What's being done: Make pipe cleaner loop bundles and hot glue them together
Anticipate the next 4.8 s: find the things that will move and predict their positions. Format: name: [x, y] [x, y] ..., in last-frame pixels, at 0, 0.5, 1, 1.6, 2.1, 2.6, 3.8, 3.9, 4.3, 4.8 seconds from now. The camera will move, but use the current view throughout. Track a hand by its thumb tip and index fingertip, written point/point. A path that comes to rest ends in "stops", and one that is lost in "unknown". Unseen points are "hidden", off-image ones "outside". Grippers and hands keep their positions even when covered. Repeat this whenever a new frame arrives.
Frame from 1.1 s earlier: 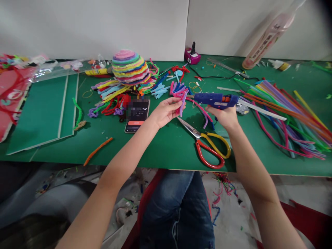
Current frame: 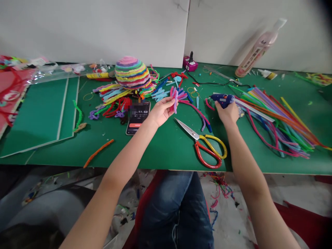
pink and purple pipe cleaner bundle: [173, 101] [172, 98] [172, 97] [176, 101] [181, 106] [182, 107] [185, 109] stops
short dark blue pipe cleaner piece: [190, 98] [190, 98] [191, 94] [196, 110] [197, 104] [189, 106] [189, 110] stops
left hand: [175, 101]/[174, 99] [174, 98]/[172, 97] [174, 97]/[172, 95] [179, 102]/[176, 100] [183, 105]/[179, 104] [183, 107]/[179, 106] [186, 108]/[183, 108] [186, 107]/[184, 107] [185, 106]/[185, 106] [186, 106]/[185, 103]
right hand: [216, 102]/[226, 102] [200, 103]/[198, 105] [189, 92]/[189, 91] [191, 104]/[195, 102] [194, 101]/[192, 105] [190, 107]/[190, 105] stops

